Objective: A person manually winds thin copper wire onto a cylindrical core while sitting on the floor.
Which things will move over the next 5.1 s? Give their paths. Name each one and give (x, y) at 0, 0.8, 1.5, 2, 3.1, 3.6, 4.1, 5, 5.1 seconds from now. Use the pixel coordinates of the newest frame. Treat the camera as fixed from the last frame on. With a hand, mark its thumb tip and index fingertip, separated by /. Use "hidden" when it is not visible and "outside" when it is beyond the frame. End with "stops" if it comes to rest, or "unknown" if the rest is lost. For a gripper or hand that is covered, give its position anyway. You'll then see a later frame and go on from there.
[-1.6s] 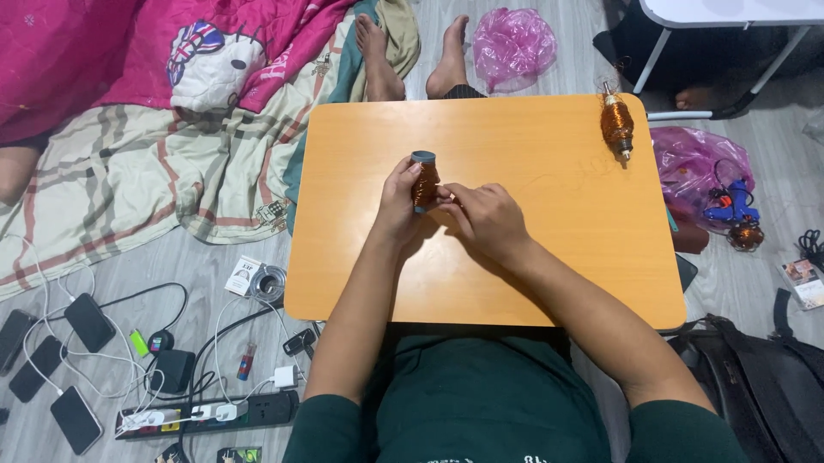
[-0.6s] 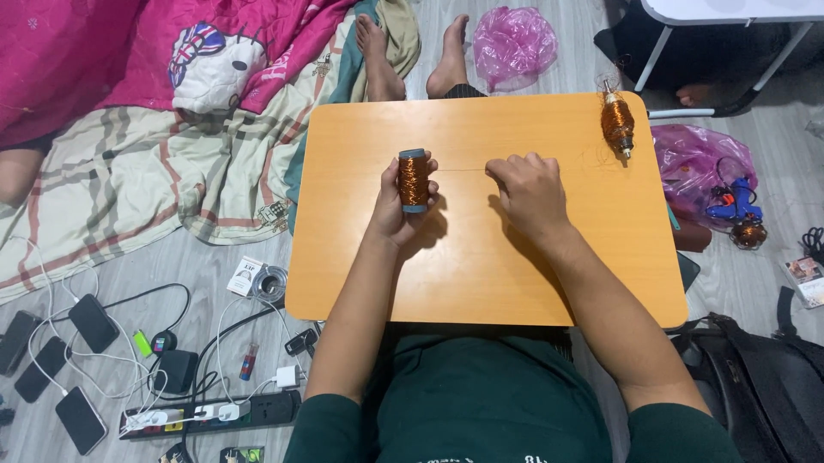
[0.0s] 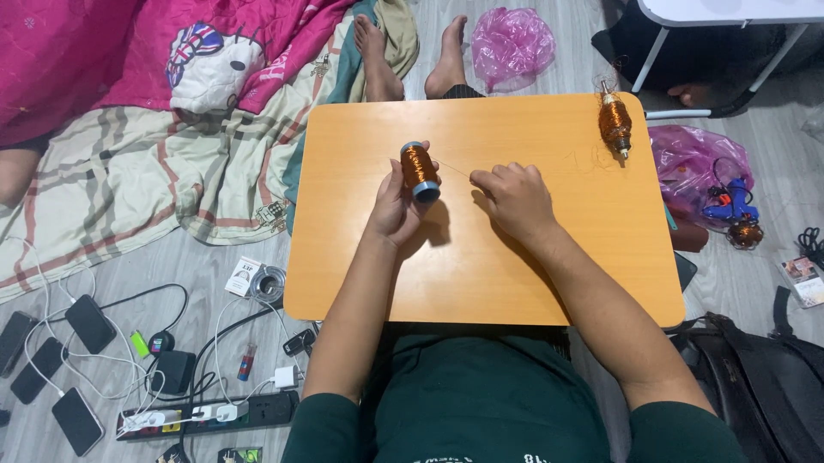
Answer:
blue-grey tube wound with copper wire: (420, 172) (434, 164) (470, 205) (457, 191) (472, 217) (437, 163) (472, 213) (446, 178) (455, 187)
left hand: (395, 158)/(425, 145) (431, 170)/(415, 151) (472, 220)/(472, 189) (449, 206)/(451, 173) (465, 227)/(468, 194) (436, 169)/(421, 157) (470, 230)/(471, 198) (455, 179)/(440, 158) (468, 207)/(458, 175)
right hand: (477, 186)/(472, 181) (458, 210)/(454, 202) (486, 181)/(487, 177) (487, 185)/(477, 180) (482, 184)/(481, 181) (466, 212)/(466, 196) (490, 178)/(490, 177) (482, 190)/(479, 188) (486, 186)/(487, 183)

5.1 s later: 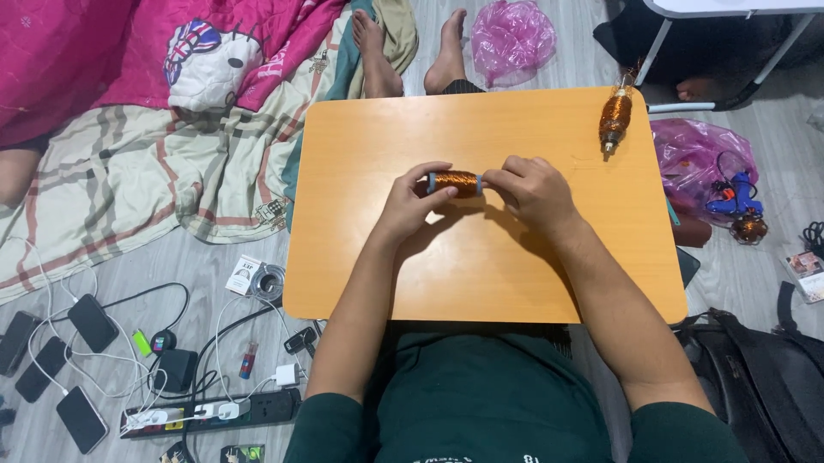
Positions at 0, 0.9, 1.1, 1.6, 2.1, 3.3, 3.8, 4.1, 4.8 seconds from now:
blue-grey tube wound with copper wire: (455, 184) (444, 170) (452, 179) (465, 202) (446, 170) (455, 186) (444, 175) (445, 178) (462, 202)
left hand: (468, 205)/(458, 172) (448, 186)/(434, 164) (456, 192)/(448, 166) (463, 218)/(465, 189) (433, 180)/(431, 170) (446, 193)/(445, 177) (446, 183)/(434, 168) (446, 183)/(435, 165) (460, 209)/(462, 188)

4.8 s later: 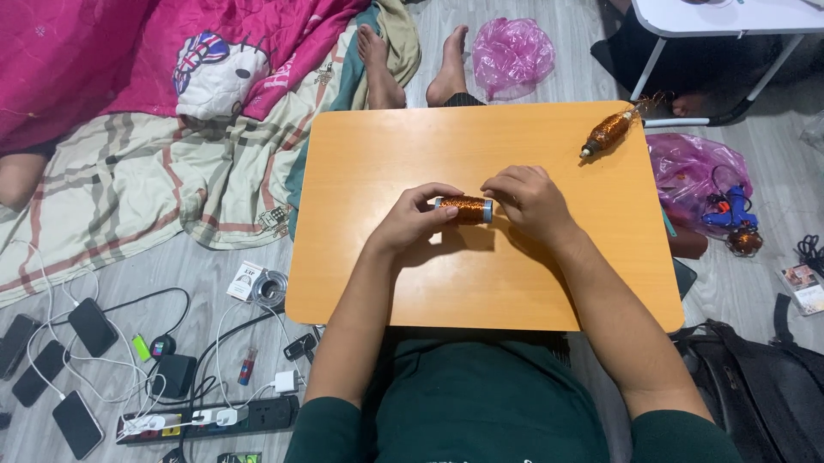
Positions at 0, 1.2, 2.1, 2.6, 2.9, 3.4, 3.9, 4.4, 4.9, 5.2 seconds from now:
blue-grey tube wound with copper wire: (463, 210) (447, 181) (440, 175) (441, 175) (464, 200) (461, 196) (438, 174) (451, 186) stops
copper-wound spindle with metal shaft: (608, 132) (608, 132) (608, 132) (578, 157) (567, 164) (552, 176) (524, 199) (517, 204) stops
left hand: (462, 216)/(464, 196) (441, 182)/(445, 156) (431, 180)/(434, 151) (448, 187)/(432, 154) (474, 226)/(469, 193) (453, 210)/(456, 184) (435, 187)/(419, 172) (455, 203)/(443, 159) (456, 211)/(448, 167) (455, 204)/(450, 159)
right hand: (485, 191)/(485, 188) (475, 200)/(468, 169) (492, 185)/(487, 173) (491, 189)/(486, 185) (495, 187)/(485, 188) (487, 192)/(482, 184) (484, 200)/(482, 194) stops

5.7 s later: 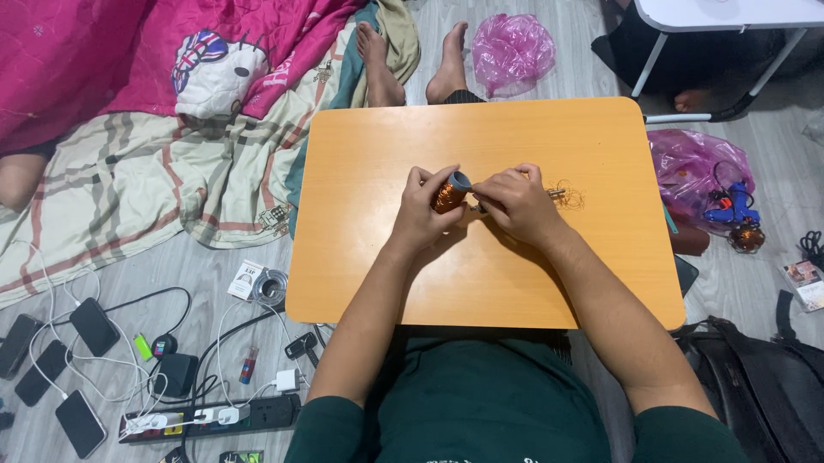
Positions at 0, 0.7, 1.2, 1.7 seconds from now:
left hand: (466, 210)/(456, 167) (465, 213)/(458, 180) (464, 215)/(458, 187) (464, 201)/(452, 186)

